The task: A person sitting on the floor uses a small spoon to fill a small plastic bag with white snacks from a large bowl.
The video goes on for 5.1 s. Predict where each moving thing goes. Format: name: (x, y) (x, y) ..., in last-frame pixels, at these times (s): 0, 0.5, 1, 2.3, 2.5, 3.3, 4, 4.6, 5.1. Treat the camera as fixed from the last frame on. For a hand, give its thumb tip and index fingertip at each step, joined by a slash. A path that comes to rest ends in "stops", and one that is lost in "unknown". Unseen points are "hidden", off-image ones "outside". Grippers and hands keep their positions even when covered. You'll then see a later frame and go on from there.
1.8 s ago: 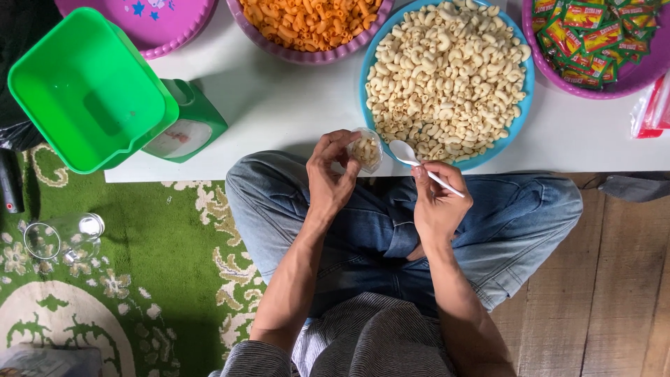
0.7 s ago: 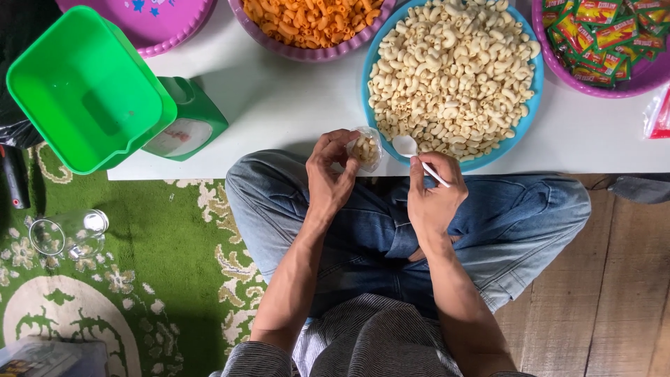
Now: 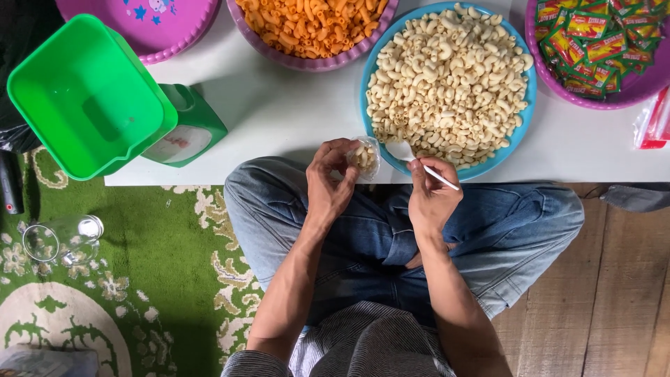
white plastic spoon: (419, 164) (426, 162) (427, 163) (394, 188) (392, 188) (428, 174) (424, 169) (413, 157) (415, 155)
right hand: (415, 160)/(420, 161) (421, 159)/(428, 159) (424, 159)/(431, 161) (388, 186)/(390, 189) (385, 186)/(386, 190) (423, 170)/(429, 174) (418, 165)/(425, 168) (408, 152)/(416, 156) (411, 150)/(418, 153)

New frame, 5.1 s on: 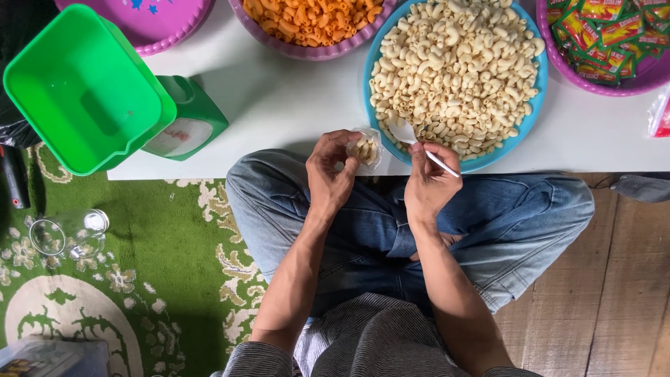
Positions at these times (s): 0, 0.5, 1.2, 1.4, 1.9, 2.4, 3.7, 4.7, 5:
white plastic spoon: (422, 148) (422, 147) (426, 150) (430, 153) (434, 176) (399, 179) (385, 161) (396, 170) (389, 162)
right hand: (417, 143)/(425, 146) (416, 142)/(423, 145) (423, 147)/(430, 150) (427, 150)/(434, 153) (428, 173)/(439, 174) (389, 175)/(397, 179) (378, 153)/(378, 160) (389, 165)/(395, 169) (382, 157)/(388, 161)

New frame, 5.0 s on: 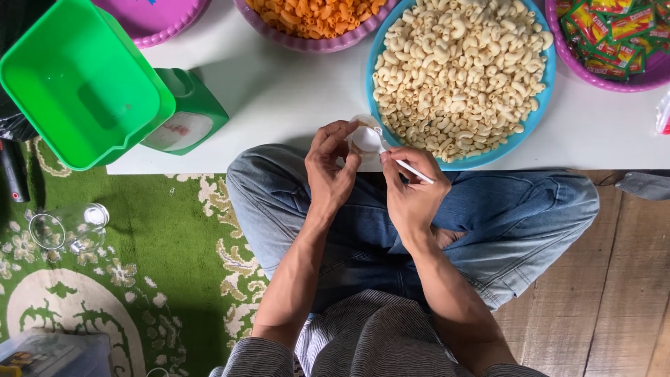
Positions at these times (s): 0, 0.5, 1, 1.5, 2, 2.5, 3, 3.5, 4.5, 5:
white plastic spoon: (390, 156) (442, 162) (450, 162) (436, 156) (440, 156) (444, 160) (397, 170) (403, 172) (427, 155) (427, 151)
right hand: (384, 151)/(389, 156) (434, 156)/(444, 159) (446, 155)/(451, 156) (430, 150)/(434, 154) (436, 152)/(445, 156) (437, 156)/(446, 160) (387, 166)/(393, 172) (397, 169)/(397, 178) (420, 146)/(425, 152) (419, 143)/(425, 149)

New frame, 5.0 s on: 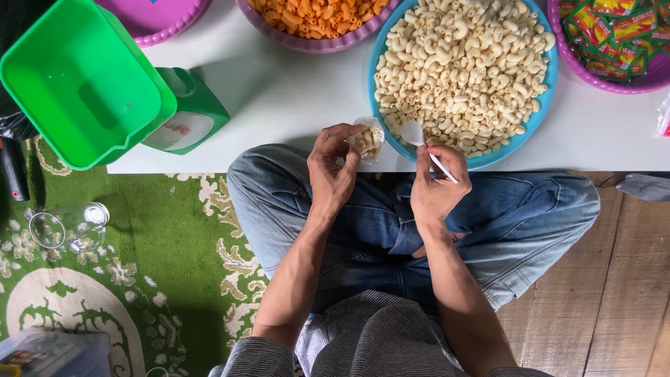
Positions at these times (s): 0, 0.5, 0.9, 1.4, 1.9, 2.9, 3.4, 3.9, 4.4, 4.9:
white plastic spoon: (427, 152) (429, 151) (435, 155) (417, 173) (388, 173) (444, 162) (438, 154) stops
right hand: (420, 144)/(425, 150) (423, 144)/(429, 147) (430, 150)/(438, 153) (411, 170)/(421, 174) (382, 169)/(381, 178) (437, 155)/(444, 161) (433, 147)/(438, 152) (433, 147)/(440, 151) stops

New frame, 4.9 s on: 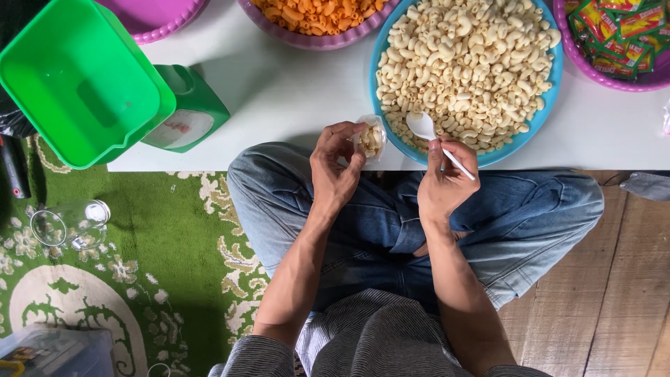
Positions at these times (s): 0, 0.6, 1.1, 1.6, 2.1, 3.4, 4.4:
white plastic spoon: (439, 147) (438, 138) (440, 141) (438, 132) (445, 151) (447, 157) (446, 144)
right hand: (435, 138)/(441, 142) (432, 134)/(441, 137) (436, 135)/(443, 140) (435, 127)/(441, 133) (441, 148)/(451, 151) (441, 152)/(449, 155) (403, 156)/(402, 156)

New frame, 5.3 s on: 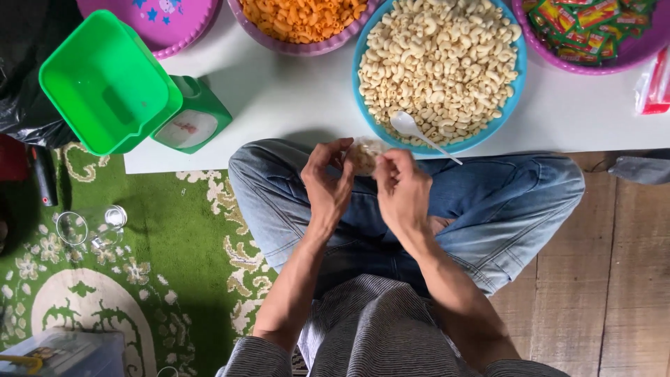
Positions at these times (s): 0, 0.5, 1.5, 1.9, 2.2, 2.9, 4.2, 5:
small clear plastic bag: (364, 156) (392, 175) (389, 179) (386, 175) (369, 159) (360, 139) (365, 133) (363, 132)
left hand: (353, 151)/(352, 140) (375, 169)/(374, 157) (373, 178)/(370, 167) (370, 174)/(364, 163) (355, 151)/(351, 140) (352, 134)/(343, 119) (355, 121)/(341, 141) (347, 129)/(344, 140)
right hand: (378, 158)/(380, 159) (410, 174)/(412, 171) (412, 180)/(411, 178) (408, 173)/(408, 173) (390, 155)/(394, 157) (379, 134)/(387, 136) (441, 151)/(452, 157) (424, 122)/(422, 119)

